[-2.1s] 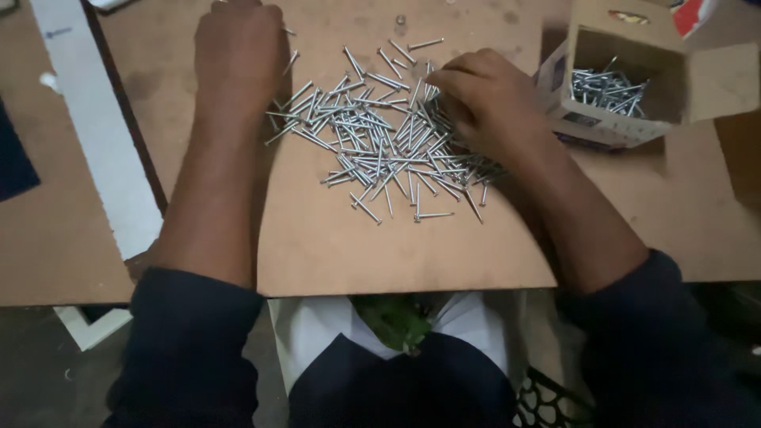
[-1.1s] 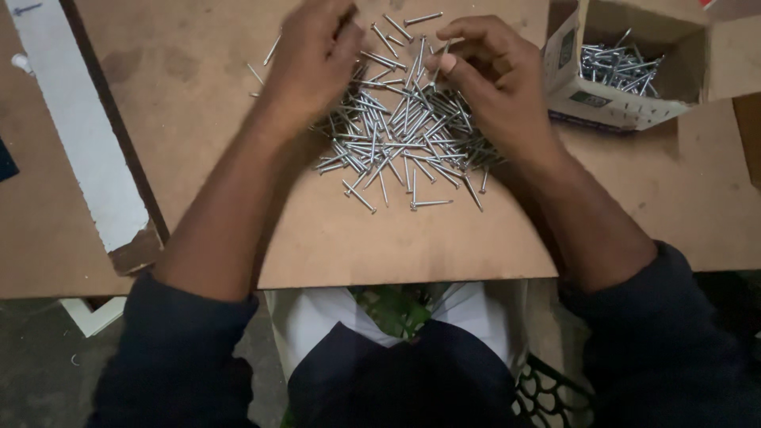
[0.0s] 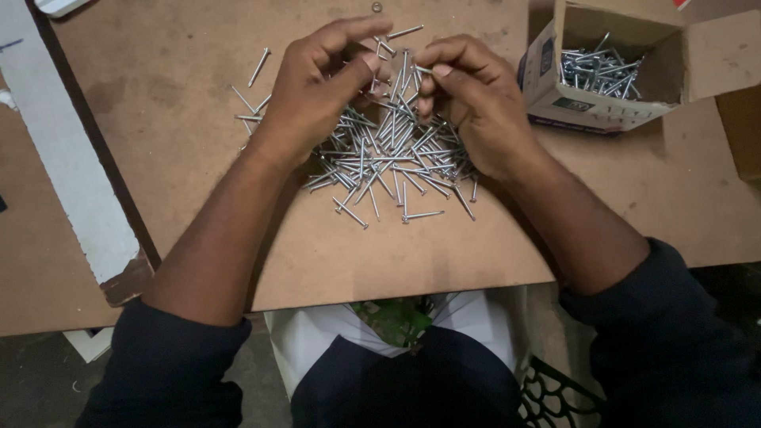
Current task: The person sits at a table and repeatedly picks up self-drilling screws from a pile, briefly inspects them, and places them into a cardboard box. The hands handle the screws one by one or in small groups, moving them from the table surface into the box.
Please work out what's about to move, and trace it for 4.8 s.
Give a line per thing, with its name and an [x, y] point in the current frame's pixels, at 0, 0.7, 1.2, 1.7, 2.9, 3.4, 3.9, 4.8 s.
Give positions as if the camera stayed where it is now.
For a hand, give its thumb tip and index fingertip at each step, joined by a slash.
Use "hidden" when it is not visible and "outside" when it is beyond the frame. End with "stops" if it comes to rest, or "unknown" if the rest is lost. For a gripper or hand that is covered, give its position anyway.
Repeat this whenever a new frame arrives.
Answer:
silver self-drilling screw: [426, 70] [447, 64] [431, 53] [411, 60] [422, 51] [427, 45] [428, 50] [419, 55]
left hand: [372, 61]/[387, 27] [404, 108]/[395, 78] [405, 75]/[395, 48] [384, 48]/[380, 40] [391, 61]/[388, 41] [401, 49]/[399, 29] [394, 53]/[391, 32] [390, 58]/[388, 44]
right hand: [435, 64]/[417, 54] [450, 51]/[434, 27] [456, 46]/[457, 36] [444, 66]/[435, 59] [457, 50]/[441, 65] [457, 54]/[450, 65] [445, 64]/[451, 48] [456, 55]/[439, 77]

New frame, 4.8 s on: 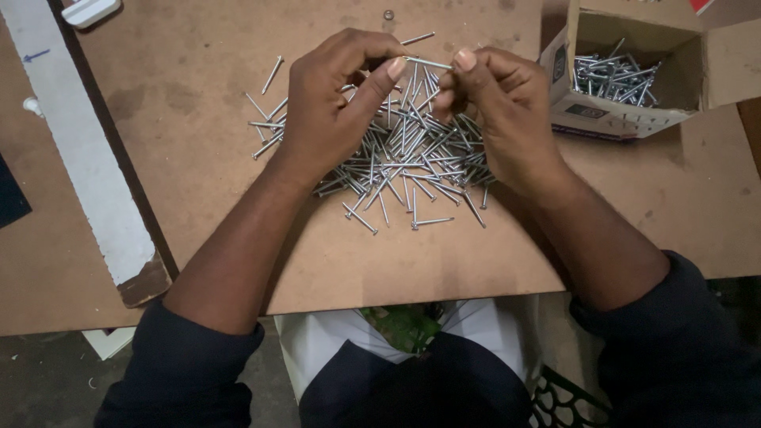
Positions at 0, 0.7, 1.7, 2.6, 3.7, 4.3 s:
silver self-drilling screw: [429, 63] [421, 89] [430, 83] [420, 93] [424, 101] [431, 105]
left hand: [401, 66]/[399, 52] [412, 90]/[415, 72] [416, 93]/[412, 78] [407, 100]/[418, 78] [397, 114]/[420, 91] [405, 118]/[432, 95]
right hand: [467, 63]/[449, 84] [422, 110]/[430, 95] [448, 92]/[449, 78] [432, 104]/[430, 89] [437, 110]/[435, 95] [442, 104]/[440, 92]

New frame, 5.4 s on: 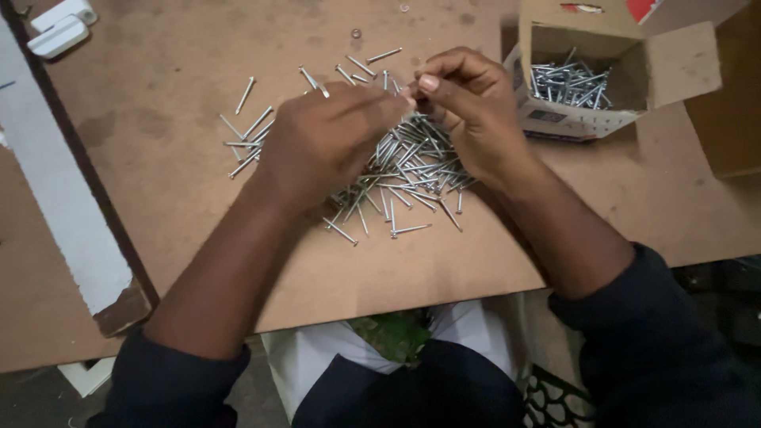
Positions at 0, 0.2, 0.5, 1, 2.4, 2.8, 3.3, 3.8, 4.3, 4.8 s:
silver self-drilling screw: [411, 90] [401, 97] [401, 99] [410, 113] [413, 115] [416, 118] [412, 111] [421, 122] [407, 97] [386, 89]
left hand: [388, 122]/[414, 101] [381, 111]/[395, 84] [382, 112]/[397, 92] [388, 124]/[406, 104] [394, 125]/[411, 105] [390, 129]/[410, 103] [395, 121]/[410, 99] [396, 133]/[413, 113] [393, 112]/[399, 89] [383, 102]/[386, 87]
right hand: [424, 74]/[423, 64] [421, 88]/[414, 85] [420, 100]/[418, 90] [419, 112]/[419, 100] [426, 112]/[427, 103] [430, 114]/[430, 103] [429, 104]/[429, 95] [430, 110]/[431, 100] [434, 89]/[422, 75] [403, 118]/[406, 98]

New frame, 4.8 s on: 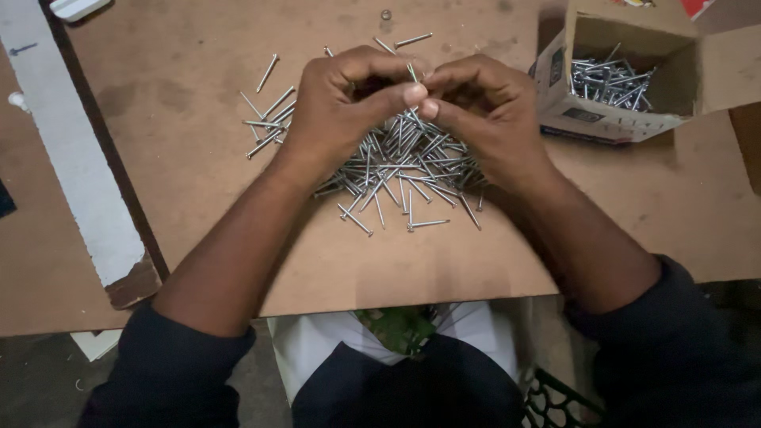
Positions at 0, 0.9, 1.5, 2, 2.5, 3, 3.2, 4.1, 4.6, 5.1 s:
silver self-drilling screw: [414, 76] [417, 84] [418, 96] [419, 101] [416, 101] [415, 116] [415, 119] [418, 82] [425, 85] [422, 94]
left hand: [410, 90]/[414, 74] [400, 74]/[419, 74] [403, 82]/[414, 80] [404, 87]/[413, 83] [402, 88]/[414, 84] [403, 104]/[415, 95] [403, 109]/[412, 97] [404, 78]/[410, 66] [408, 91]/[405, 79] [410, 102]/[406, 87]
right hand: [429, 108]/[433, 87] [430, 100]/[421, 91] [427, 110]/[419, 102] [425, 118]/[423, 106] [428, 116]/[418, 110] [423, 128]/[425, 116] [423, 129]/[426, 118] [429, 97]/[425, 87] [441, 88]/[437, 84] [440, 97]/[433, 91]

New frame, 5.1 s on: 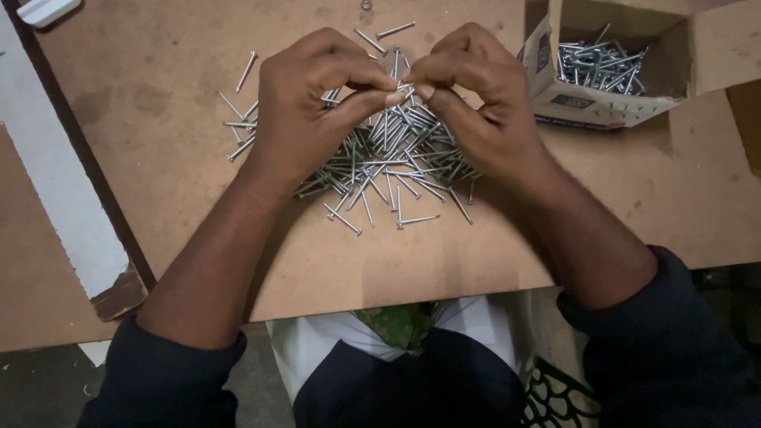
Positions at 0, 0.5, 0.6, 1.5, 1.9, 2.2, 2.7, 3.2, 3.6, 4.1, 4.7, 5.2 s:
silver self-drilling screw: [404, 87] [409, 110] [409, 113] [404, 118] [403, 118] [406, 117] [403, 115] [402, 110] [400, 104] [402, 92] [401, 81] [402, 76]
left hand: [392, 95]/[387, 80] [400, 121]/[394, 107] [399, 126]/[395, 109] [390, 126]/[390, 107] [389, 128]/[389, 109] [391, 125]/[389, 109] [388, 116]/[387, 104] [389, 110]/[389, 95] [387, 104]/[388, 90] [371, 72]/[385, 64] [378, 62]/[384, 73] [367, 54]/[377, 83]
right hand: [424, 88]/[416, 83] [426, 109]/[416, 108] [427, 111]/[417, 113] [415, 117]/[408, 115] [417, 119]/[408, 116] [418, 118]/[413, 117] [417, 118]/[412, 112] [415, 112]/[413, 105] [414, 107]/[408, 101] [418, 97]/[411, 91] [412, 89]/[409, 80] [419, 88]/[407, 88]

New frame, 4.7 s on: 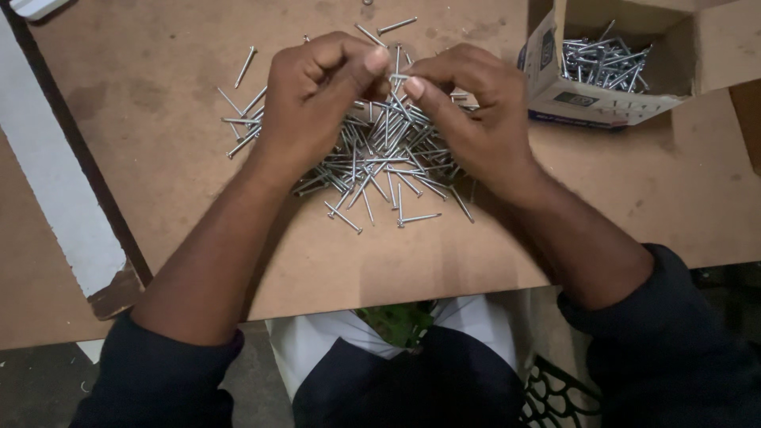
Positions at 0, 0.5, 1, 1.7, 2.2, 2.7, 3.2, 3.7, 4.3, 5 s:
silver self-drilling screw: [401, 77] [401, 72] [398, 76] [398, 83] [400, 96] [403, 103] [400, 112] [403, 72] [407, 57] [450, 23]
left hand: [378, 58]/[383, 69] [367, 50]/[376, 80] [374, 58]/[381, 93] [376, 68]/[379, 103] [385, 82]/[370, 118] [388, 91]/[395, 133] [383, 97]/[380, 156] [361, 44]/[370, 63] [325, 24]/[337, 50] [306, 46]/[318, 37]
right hand: [412, 85]/[409, 77] [419, 84]/[407, 84] [417, 87]/[401, 90] [413, 95]/[399, 91] [414, 106]/[407, 101] [417, 112]/[409, 103] [413, 117]/[405, 106] [418, 84]/[409, 86] [425, 75]/[413, 73] [452, 45]/[453, 13]

